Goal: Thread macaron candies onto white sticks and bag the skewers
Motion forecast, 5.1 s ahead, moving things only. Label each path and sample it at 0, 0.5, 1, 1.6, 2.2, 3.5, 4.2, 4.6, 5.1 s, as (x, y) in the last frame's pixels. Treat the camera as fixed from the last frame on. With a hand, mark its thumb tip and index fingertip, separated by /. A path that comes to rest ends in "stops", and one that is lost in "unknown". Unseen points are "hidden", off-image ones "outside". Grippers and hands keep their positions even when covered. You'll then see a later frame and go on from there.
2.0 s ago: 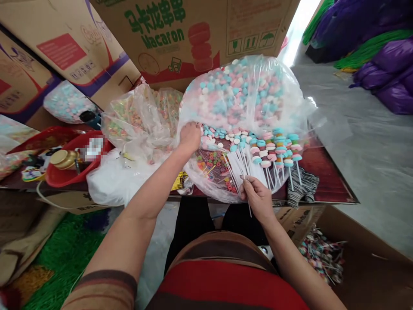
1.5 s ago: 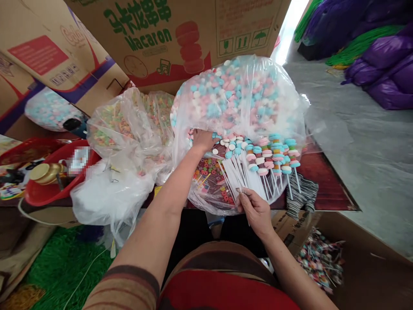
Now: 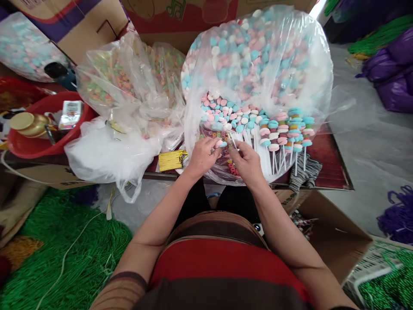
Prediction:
white lollipop stick: (233, 146) (232, 144) (240, 147) (236, 170) (228, 170) (244, 167) (251, 166) stops
pink and blue macaron candy: (221, 144) (221, 146) (224, 146) (216, 148) (219, 148) (244, 161) (250, 161) stops
left hand: (218, 147)/(221, 140) (220, 144)/(222, 140) (222, 145)/(226, 144) (220, 145)/(220, 148) (218, 147)/(221, 145) (210, 144)/(216, 139) (207, 137)/(207, 140) (213, 144)/(214, 146) (220, 142)/(221, 143)
right hand: (229, 148)/(225, 142) (223, 146)/(226, 149) (222, 144)/(230, 149) (230, 166)/(221, 164) (222, 171)/(215, 172) (240, 165)/(242, 176) (247, 164)/(244, 174) (247, 165)/(241, 173) (248, 166)/(241, 171)

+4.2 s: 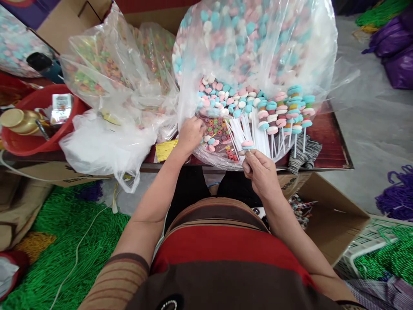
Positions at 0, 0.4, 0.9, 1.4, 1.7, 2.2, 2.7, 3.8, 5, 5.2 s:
white lollipop stick: (248, 151) (247, 152) (248, 152) (246, 152) (248, 150) (238, 135) (236, 134) (259, 139) (252, 139) (249, 131)
pink and blue macaron candy: (248, 146) (247, 146) (247, 146) (246, 146) (247, 144) (235, 127) (234, 127) (259, 133) (251, 133) (248, 124)
red gummy ring: hidden hidden hidden hidden (223, 127) (226, 138) (223, 140) (246, 144) (239, 144) (235, 135)
left hand: (203, 126)/(205, 129) (211, 132)/(211, 134) (217, 130)/(218, 131) (220, 133)/(222, 132) (224, 130)/(220, 129) (228, 138)/(222, 137) (218, 136)/(216, 138) (210, 133)/(215, 133) (214, 121)/(215, 121) (228, 131)/(221, 133)
right hand: (245, 148)/(242, 159) (245, 149)/(239, 158) (246, 150)/(239, 157) (243, 149)/(240, 160) (242, 147)/(240, 155) (226, 136)/(231, 144) (223, 135)/(231, 145) (244, 142)/(251, 149) (238, 141)/(244, 147) (234, 134)/(240, 140)

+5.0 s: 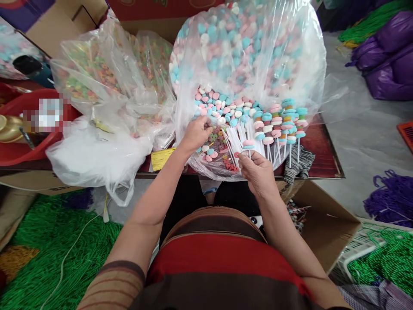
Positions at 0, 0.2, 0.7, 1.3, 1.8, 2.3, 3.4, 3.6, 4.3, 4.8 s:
white lollipop stick: (249, 151) (246, 143) (239, 149) (226, 170) (229, 170) (248, 161) (236, 156) (230, 150) (218, 141) (216, 147)
pink and blue macaron candy: (248, 145) (245, 135) (236, 142) (225, 168) (227, 166) (248, 158) (235, 153) (229, 147) (217, 139) (214, 145)
red gummy ring: (237, 155) (233, 146) (227, 156) (213, 140) (218, 147) (248, 151) (234, 148) (228, 141) (215, 135) (209, 143)
green gummy ring: hidden (220, 145) (225, 154) (209, 141) (216, 150) (248, 154) (234, 150) (228, 143) (215, 136) (211, 144)
blue and pink macaron candy: hidden hidden hidden hidden hidden hidden (215, 155) (215, 153) (206, 144) (196, 146)
left hand: (212, 130)/(212, 129) (226, 143)/(219, 143) (229, 155)/(228, 149) (212, 140)/(206, 139) (220, 150)/(215, 145) (202, 138)/(206, 136) (213, 156)/(213, 155) (214, 154)/(214, 153) (211, 146)/(209, 144) (196, 143)/(195, 140)
right hand: (236, 152)/(241, 158) (232, 145)/(237, 151) (225, 151)/(231, 157) (227, 179)/(218, 183) (228, 174)/(220, 179) (240, 163)/(238, 165) (230, 158)/(233, 168) (223, 151)/(226, 160) (214, 146)/(212, 153) (214, 153)/(215, 155)

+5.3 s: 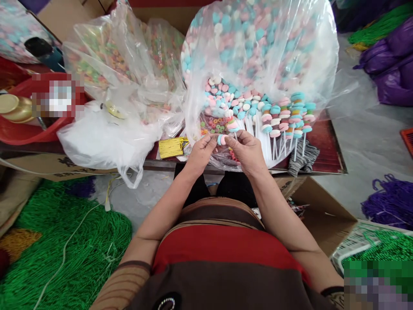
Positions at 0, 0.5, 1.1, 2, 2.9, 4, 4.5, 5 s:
white lollipop stick: (234, 130) (238, 143) (232, 161) (233, 154) (256, 149) (254, 149) (249, 154) (240, 157)
pink and blue macaron candy: (232, 127) (237, 140) (231, 159) (233, 150) (256, 146) (255, 146) (248, 150) (238, 154)
red gummy ring: (230, 121) (235, 132) (227, 153) (231, 145) (257, 140) (256, 140) (247, 144) (236, 148)
green gummy ring: (231, 123) (235, 134) (228, 155) (231, 147) (257, 142) (255, 142) (247, 146) (237, 150)
blue and pink macaron candy: (221, 139) (213, 134) (213, 132) (229, 139) (258, 134) (256, 134) (245, 137) (234, 142)
left hand: (218, 135)/(222, 139) (215, 131)/(218, 140) (215, 130)/(215, 130) (221, 140)/(227, 132) (217, 129)/(218, 132) (216, 129)/(217, 132) (226, 127)/(223, 126) (228, 126)/(218, 125)
right hand: (223, 137)/(226, 139) (235, 145)/(235, 160) (231, 165)/(231, 176) (231, 155)/(229, 163) (252, 149)/(246, 151) (251, 149)/(245, 151) (247, 154)/(241, 163) (239, 159)/(239, 171)

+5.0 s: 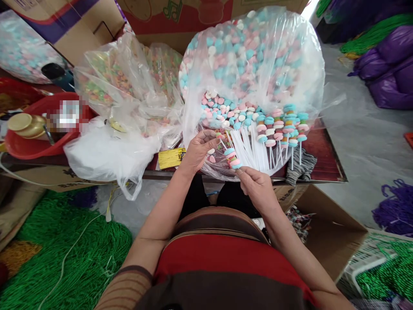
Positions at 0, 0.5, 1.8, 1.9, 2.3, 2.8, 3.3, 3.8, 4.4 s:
white lollipop stick: (237, 167) (237, 169) (256, 152) (255, 152) (256, 152) (255, 153) (254, 155) (259, 150) (247, 151)
pink and blue macaron candy: (235, 164) (235, 165) (256, 149) (255, 150) (256, 151) (255, 152) (254, 153) (259, 147) (247, 149)
red gummy ring: (232, 158) (232, 159) (257, 144) (256, 144) (257, 145) (255, 147) (255, 148) (260, 142) (247, 142)
blue and pink macaron candy: (230, 152) (230, 153) (258, 138) (257, 138) (259, 139) (256, 141) (256, 142) (262, 135) (247, 135)
green and orange gummy rings: (219, 137) (220, 138) (259, 131) (258, 132) (260, 132) (257, 135) (257, 136) (262, 127) (247, 127)
white and blue macaron candy: hidden hidden hidden hidden hidden hidden hidden (229, 129) (234, 155)
left hand: (223, 138)/(214, 136) (224, 142)/(216, 140) (224, 118)/(228, 119) (225, 121)/(226, 122) (219, 125)/(222, 125) (224, 123)/(224, 123) (227, 127)/(228, 127) (231, 126)/(223, 129) (238, 157)/(230, 154)
right hand: (235, 169)/(236, 181) (235, 172)/(237, 185) (255, 152)/(252, 157) (253, 152)/(250, 158) (255, 153)/(251, 157) (253, 155)/(249, 156) (253, 155)/(250, 158) (251, 148)/(252, 153) (238, 152)/(238, 160)

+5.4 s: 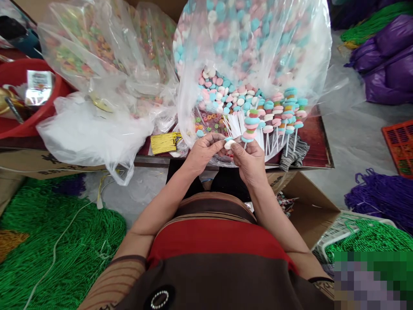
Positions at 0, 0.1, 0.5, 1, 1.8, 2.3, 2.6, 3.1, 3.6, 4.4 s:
white lollipop stick: (247, 139) (245, 138) (238, 136) (231, 160) (232, 159) (224, 166) (224, 156) (222, 154) (285, 120) (287, 123)
pink and blue macaron candy: (248, 137) (245, 135) (238, 134) (231, 160) (232, 159) (224, 166) (224, 156) (221, 154) (285, 115) (286, 116)
red gummy ring: (250, 130) (247, 128) (237, 128) (229, 154) (230, 153) (222, 161) (222, 151) (218, 149) hidden hidden
blue and pink macaron candy: (252, 122) (249, 121) (237, 120) (225, 148) (227, 148) (220, 155) (218, 145) (216, 143) (285, 106) (286, 104)
green and orange gummy rings: (253, 114) (250, 113) (236, 114) (223, 141) (225, 141) (218, 150) (216, 139) (213, 137) (285, 100) (285, 97)
white and blue macaron candy: (229, 144) (229, 144) (227, 143) (213, 128) (221, 135) (216, 144) (214, 133) (211, 132) (286, 95) (283, 91)
left hand: (230, 140)/(226, 141) (231, 142)/(226, 143) (233, 148)/(230, 140) (216, 129)/(211, 126) (217, 139)/(220, 132) (213, 141)/(217, 139) (211, 124)/(214, 126) (211, 121)/(211, 130) (210, 123)/(207, 117) (205, 133)/(205, 130)
right hand: (231, 141)/(235, 142) (230, 141)/(234, 140) (226, 139)/(230, 143) (231, 165)/(226, 176) (231, 164)/(233, 178) (221, 168)/(223, 178) (224, 157)/(223, 165) (223, 156)/(218, 164) (280, 121)/(268, 127) (233, 126)/(233, 129)

